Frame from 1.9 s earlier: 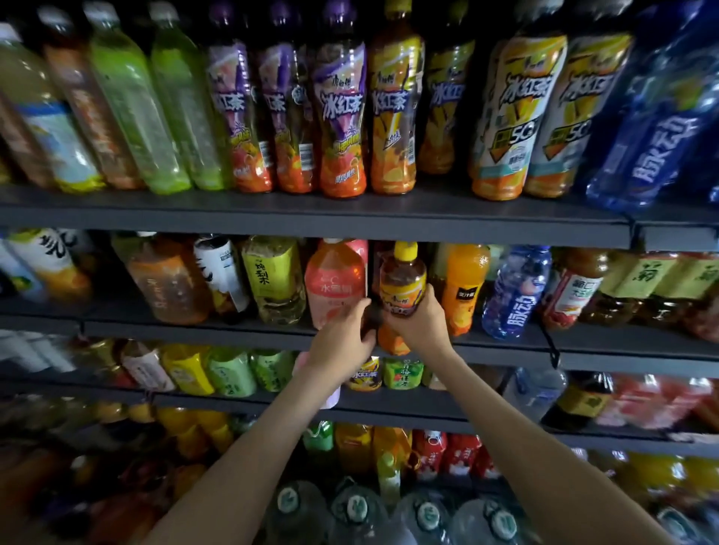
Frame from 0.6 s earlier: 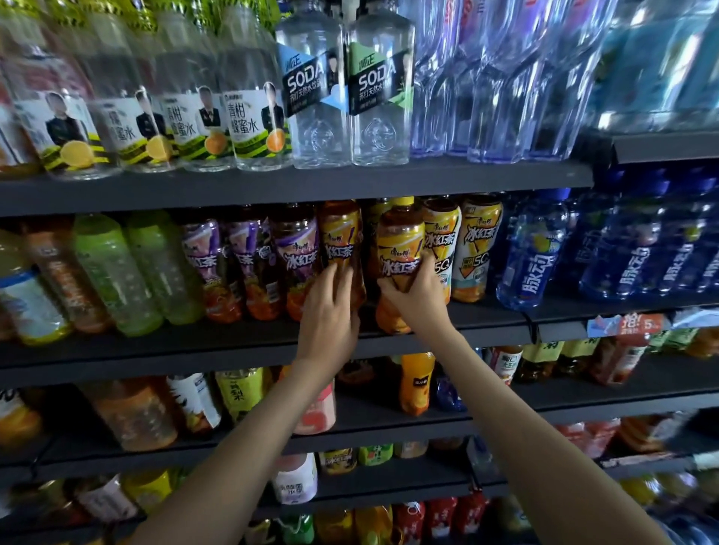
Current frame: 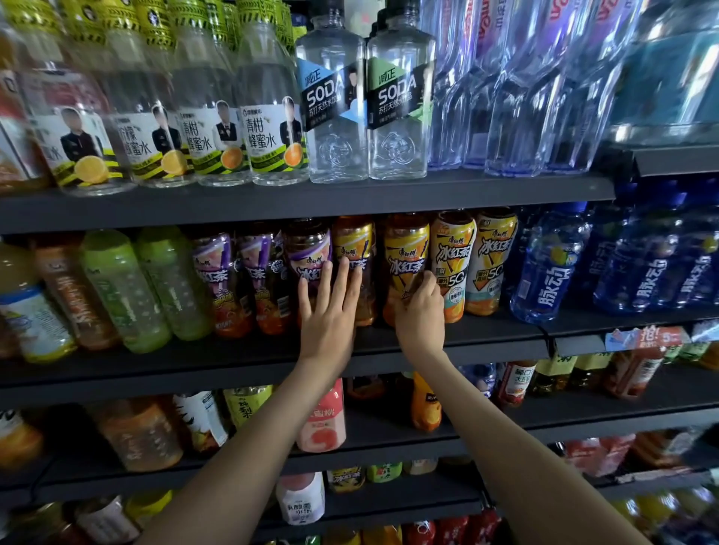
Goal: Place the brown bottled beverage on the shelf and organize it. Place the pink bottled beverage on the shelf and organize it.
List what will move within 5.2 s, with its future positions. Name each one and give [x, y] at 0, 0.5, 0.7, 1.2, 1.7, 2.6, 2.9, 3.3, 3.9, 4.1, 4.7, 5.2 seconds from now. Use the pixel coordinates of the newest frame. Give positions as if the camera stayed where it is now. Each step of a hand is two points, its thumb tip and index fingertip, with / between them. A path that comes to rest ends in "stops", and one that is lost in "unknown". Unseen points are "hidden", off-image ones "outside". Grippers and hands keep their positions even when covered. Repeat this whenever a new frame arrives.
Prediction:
pink juice bottle with white cap: [635, 369] [635, 369] [635, 369] [635, 369] [635, 369] [630, 359] [682, 392] [711, 418] [498, 423] [375, 398] [8, 233] outside
left hand: [335, 315]/[350, 267] [376, 323]/[383, 277] [449, 327]/[446, 295] [658, 384]/[640, 358] [699, 423]/[675, 392] [623, 391]/[611, 365] [664, 414]/[660, 401] [675, 458]/[646, 445] [561, 541]/[488, 465] [408, 503]/[367, 429] [21, 314]/outside outside
right hand: [400, 297]/[426, 271] [411, 301]/[436, 267] [463, 310]/[463, 289] outside outside [625, 380]/[628, 354] [682, 420]/[680, 390] outside/[711, 416] [524, 526]/[514, 446] [381, 514]/[392, 421] outside outside

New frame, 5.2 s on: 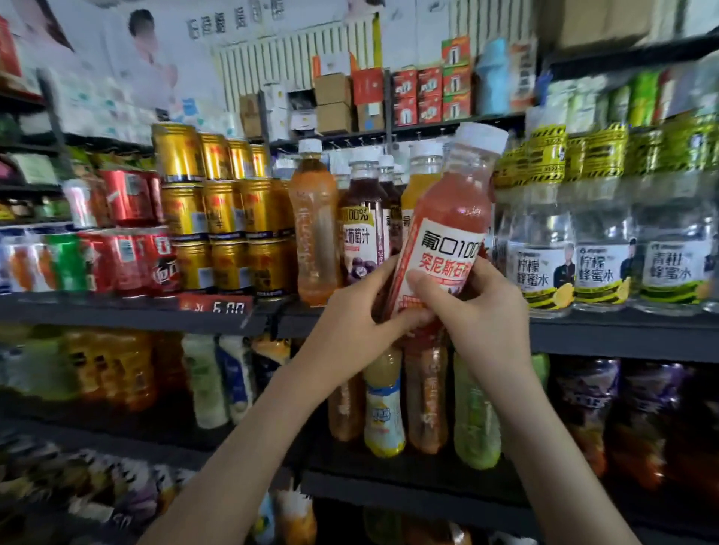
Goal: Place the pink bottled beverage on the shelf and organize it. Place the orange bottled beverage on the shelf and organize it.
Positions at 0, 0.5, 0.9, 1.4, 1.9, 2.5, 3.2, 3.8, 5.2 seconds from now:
pink juice bottle with white cap: [443, 242] [467, 225] [464, 220] [478, 221] [468, 218] [459, 260] stops
orange honey tea bottle with white cap: [316, 225] [316, 225] [316, 225] [316, 225] [309, 218] [289, 231] [332, 405] [395, 473] [393, 418]
yellow drink bottle with blue label: [383, 405] [383, 405] [383, 405] [383, 405] [383, 405] [383, 405] [383, 405] [383, 405] [327, 408]
left hand: [433, 309]/[413, 250] [376, 272]/[376, 239] [399, 276]/[392, 230] [423, 290]/[416, 222] [323, 256]/[275, 209] [316, 281]/[283, 248] [341, 482]/[306, 405] [408, 516]/[382, 457] [345, 448]/[328, 410]
right hand: [415, 278]/[430, 266] [441, 249]/[477, 253] [440, 290]/[486, 219] [473, 299]/[503, 243] [435, 278]/[450, 225] [310, 281]/[345, 239] [308, 460]/[328, 430] [376, 476]/[405, 467] [379, 420]/[410, 398]

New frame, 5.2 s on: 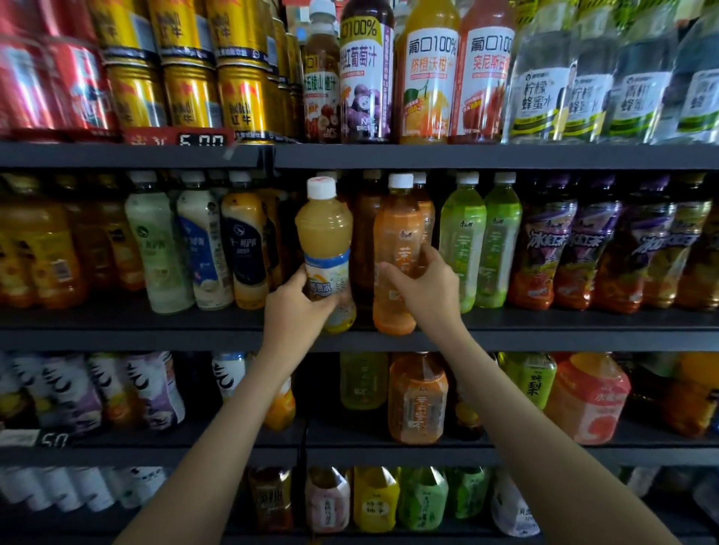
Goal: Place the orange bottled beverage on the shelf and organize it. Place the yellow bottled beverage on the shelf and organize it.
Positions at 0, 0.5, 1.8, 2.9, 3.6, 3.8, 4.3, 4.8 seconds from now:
orange honey tea bottle with white cap: [398, 256] [381, 250] [373, 253] stops
yellow drink bottle with blue label: [327, 255] [303, 261] [281, 359] outside outside outside outside outside
left hand: [349, 290]/[325, 263] [325, 294]/[310, 271] [281, 408]/[262, 368] outside outside outside outside outside
right hand: [383, 260]/[407, 246] [368, 297]/[394, 238] [258, 388]/[273, 374] outside outside outside outside outside

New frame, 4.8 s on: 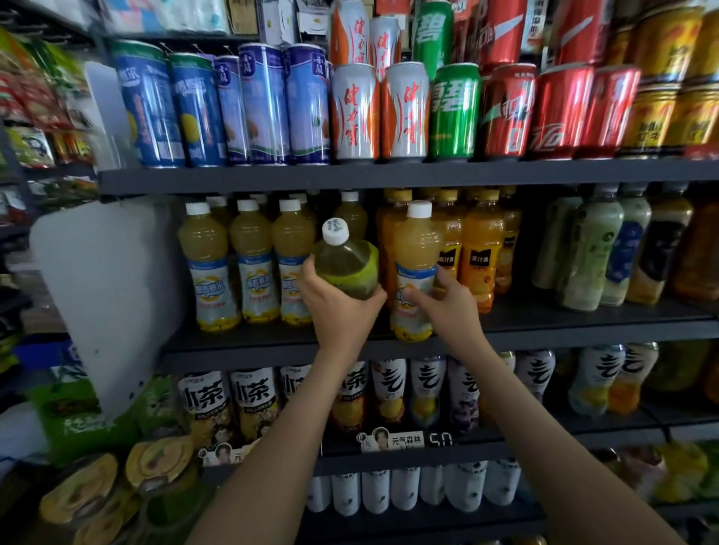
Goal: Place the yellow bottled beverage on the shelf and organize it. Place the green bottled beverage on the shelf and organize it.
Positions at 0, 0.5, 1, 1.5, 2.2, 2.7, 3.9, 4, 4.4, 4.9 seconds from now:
yellow drink bottle with blue label: [415, 272] [367, 269] [351, 262] [359, 258] stops
large green tea bottle: [346, 267] [278, 301] [270, 322] [333, 373] [709, 418] outside [711, 374] [715, 375] outside outside
left hand: [382, 288]/[315, 254] [303, 299]/[228, 258] [296, 312]/[229, 269] [346, 347]/[314, 324] [711, 413]/[663, 371] outside [709, 391]/[665, 360] [709, 390]/[666, 365] outside/[688, 384] outside
right hand: [406, 288]/[418, 263] [360, 283]/[382, 257] [338, 281]/[364, 267] [320, 390]/[348, 360] outside/[682, 404] outside outside outside outside outside

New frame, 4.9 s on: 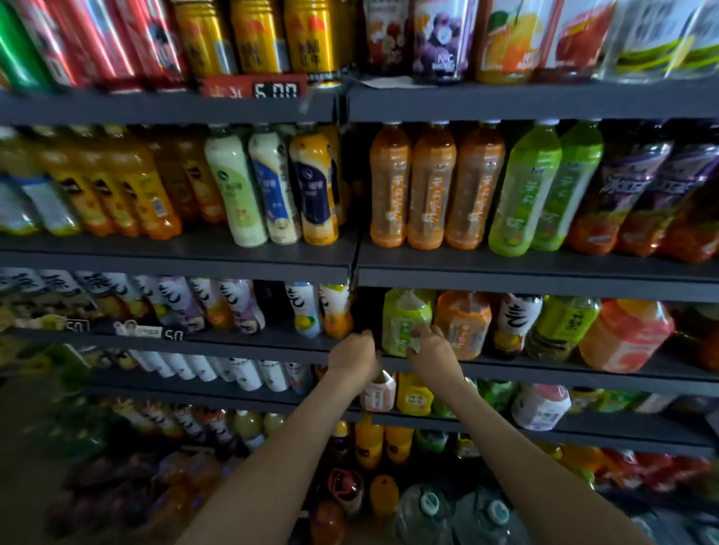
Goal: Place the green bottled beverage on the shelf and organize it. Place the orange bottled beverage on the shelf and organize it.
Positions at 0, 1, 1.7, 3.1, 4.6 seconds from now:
orange juice bottle with yellow cap: outside outside outside [629, 384] [185, 192]
left hand: [373, 352]/[367, 340] [655, 416]/[635, 404] [711, 381]/[692, 376] [630, 445]/[578, 395] [149, 217]/[127, 194]
right hand: [410, 349]/[413, 330] outside outside [611, 450]/[587, 385] [173, 204]/[210, 191]

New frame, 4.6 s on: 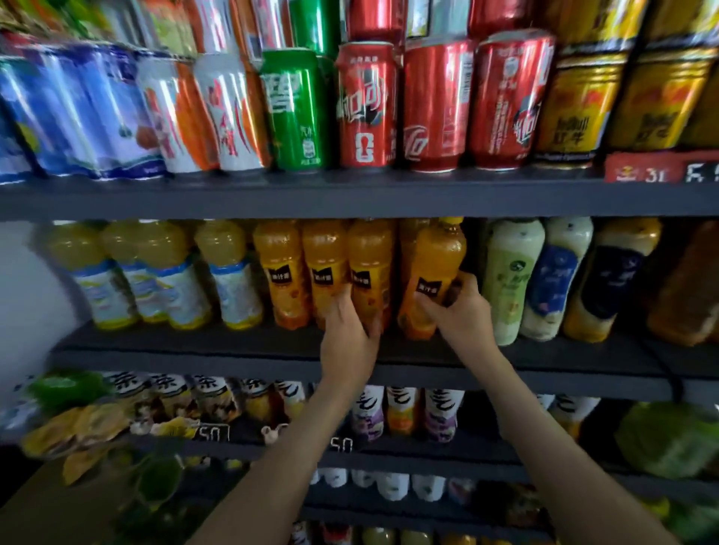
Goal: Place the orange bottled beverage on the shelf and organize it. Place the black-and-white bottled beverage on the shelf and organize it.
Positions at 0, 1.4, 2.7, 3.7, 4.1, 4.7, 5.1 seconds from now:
dark soda bottle with black-and-white label: outside outside outside outside outside [543, 470] [505, 483]
left hand: [380, 310]/[347, 280] [613, 520]/[597, 493] outside outside outside [570, 526]/[533, 487] [502, 527]/[483, 479]
right hand: [416, 293]/[447, 273] [704, 530]/[699, 506] outside outside outside/[691, 524] [541, 517]/[519, 471] [485, 508]/[487, 476]

